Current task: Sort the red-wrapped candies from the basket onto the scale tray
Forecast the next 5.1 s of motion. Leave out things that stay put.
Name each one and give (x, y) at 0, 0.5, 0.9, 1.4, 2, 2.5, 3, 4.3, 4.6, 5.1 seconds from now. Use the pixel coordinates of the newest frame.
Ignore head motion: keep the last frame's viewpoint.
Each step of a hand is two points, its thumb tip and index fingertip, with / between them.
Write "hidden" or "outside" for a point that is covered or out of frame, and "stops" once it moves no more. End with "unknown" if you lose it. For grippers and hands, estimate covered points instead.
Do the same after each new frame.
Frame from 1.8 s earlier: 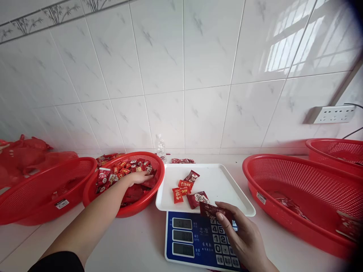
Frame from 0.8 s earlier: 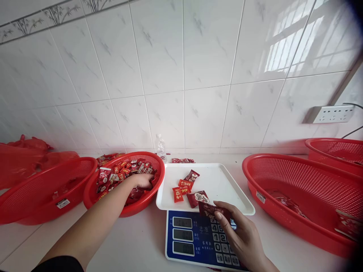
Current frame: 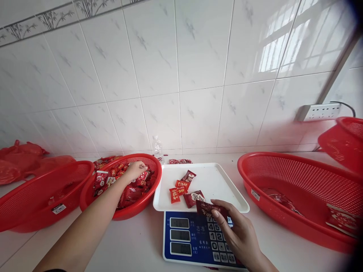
dark red candy packet: (210, 209) (209, 209) (211, 208) (212, 208) (212, 209) (211, 207) (210, 207) (204, 215) (200, 229) (216, 222)
bright red candy packet: hidden hidden (162, 170) (196, 188) (192, 186) stops
left hand: (149, 168)/(146, 171) (150, 179)/(146, 181) (158, 164)/(155, 167) (203, 193)/(200, 177) (192, 200)/(188, 176) (152, 167)/(155, 165) (125, 177)/(126, 176) (197, 229)/(196, 203) (200, 252)/(201, 219) (188, 266)/(193, 246)
right hand: (214, 210)/(210, 204) (214, 210)/(210, 204) (215, 209)/(212, 203) (216, 208)/(212, 202) (217, 209)/(213, 203) (216, 208)/(214, 202) (216, 209)/(213, 203) (210, 220)/(207, 213) (210, 234)/(209, 228) (223, 227)/(227, 222)

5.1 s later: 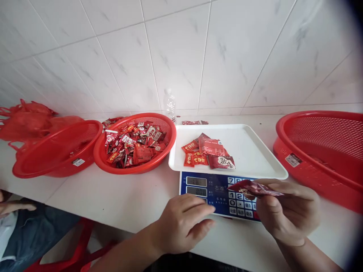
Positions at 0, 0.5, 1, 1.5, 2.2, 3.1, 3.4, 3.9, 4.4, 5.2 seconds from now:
dark red candy packet: (252, 189) (248, 182) (240, 179) (234, 201) (176, 166) (179, 168) stops
bunch of small orange-red candies: (193, 154) (193, 154) (193, 154) (193, 154) (193, 154) (193, 154) (193, 154) (193, 154) (197, 155) (200, 155)
left hand: (212, 222)/(217, 207) (167, 210)/(166, 194) (204, 254)/(203, 241) (230, 204)/(236, 188) (173, 164)/(182, 167) (178, 166)/(186, 168) (179, 166)/(186, 168) (176, 165)/(183, 163) stops
right hand: (264, 195)/(272, 190) (260, 190)/(271, 185) (251, 186)/(259, 180) (253, 216)/(255, 205) (236, 177)/(230, 173) (199, 173)/(198, 168) (208, 162)/(205, 147) (199, 162)/(195, 143) (198, 164)/(185, 155) (207, 147)/(204, 141)

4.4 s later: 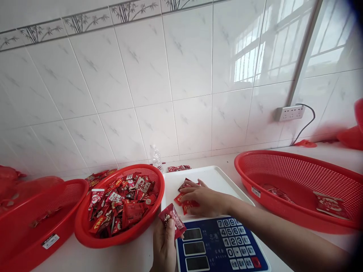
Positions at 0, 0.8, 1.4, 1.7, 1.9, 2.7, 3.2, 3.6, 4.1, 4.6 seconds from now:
bright red candy packet: (192, 190) (193, 190) (197, 184) (196, 194) (196, 192) hidden hidden hidden hidden (210, 167)
small dark red candy packet: (187, 184) (187, 184) (187, 184) (187, 184) (187, 184) (182, 180) (181, 181) (182, 178) (183, 183) (200, 168)
bunch of small orange-red candies: (186, 203) (189, 203) (189, 203) (189, 203) (189, 203) (183, 200) (186, 193) (185, 192) (181, 194) (181, 194)
left hand: (169, 217)/(175, 217) (171, 218)/(175, 216) (172, 219)/(176, 216) (173, 219)/(177, 216) (173, 220)/(178, 217) (174, 218)/(176, 216) (176, 221)/(180, 218) (175, 220)/(180, 218) (178, 221)/(182, 220) (178, 221)/(183, 221)
right hand: (189, 213)/(176, 205) (193, 193)/(190, 187) (202, 183)/(196, 181) (204, 210)/(195, 185) (214, 201)/(204, 185) (182, 216)/(173, 190) (181, 197)/(182, 193) (178, 181)/(178, 178) (181, 188)/(180, 183) (203, 168)/(202, 166)

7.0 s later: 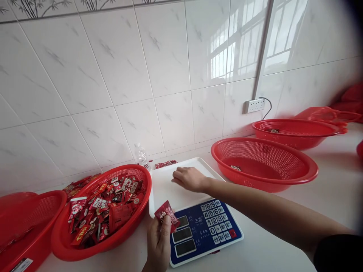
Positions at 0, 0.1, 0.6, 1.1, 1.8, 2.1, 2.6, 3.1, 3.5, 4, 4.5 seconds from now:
dark red candy packet: (167, 215) (166, 215) (170, 218) (173, 199) (173, 193) stops
handful of red-wrapped candies: hidden hidden hidden hidden hidden hidden hidden (133, 182) (136, 189) (141, 191) (133, 173)
left hand: (166, 214)/(172, 213) (167, 215)/(172, 214) (173, 218)/(177, 221) (178, 199)/(176, 189) (144, 194)/(145, 190) (140, 208)/(145, 193) (142, 207)/(144, 200) (136, 191)/(139, 187) (142, 198)/(143, 193) (143, 197)/(145, 194) (139, 177)/(138, 172)
right hand: (173, 179)/(176, 179) (186, 166)/(189, 167) (220, 157)/(219, 157) (199, 198)/(191, 193) (199, 200)/(194, 194) stops

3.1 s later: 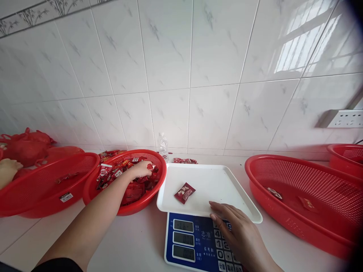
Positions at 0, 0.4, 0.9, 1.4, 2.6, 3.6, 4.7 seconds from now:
dark red candy packet: (184, 193) (184, 193) (184, 193) (184, 193) (184, 193) (196, 200) (197, 202)
handful of red-wrapped candies: (150, 167) (151, 173) (155, 177) (152, 159) (191, 181) (190, 185) (191, 187)
left hand: (150, 176)/(154, 173) (154, 183)/(156, 180) (155, 183)/(157, 182) (156, 164)/(156, 159) (201, 208)/(197, 181) (201, 201)/(200, 181) unknown

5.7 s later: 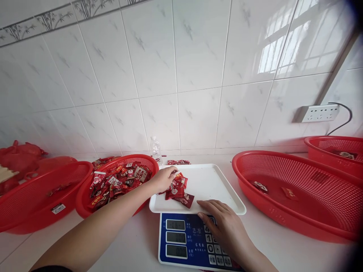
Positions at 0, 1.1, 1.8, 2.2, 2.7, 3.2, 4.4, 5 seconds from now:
handful of dark red candies: (176, 176) (167, 188) (167, 188) (167, 188) (167, 188) (167, 188) (167, 188) hidden
small red candy packet: hidden hidden hidden hidden hidden hidden (161, 165) (181, 174)
left hand: (176, 174)/(180, 173) (144, 187)/(147, 183) (143, 190)/(146, 190) (147, 186)/(147, 187) unknown

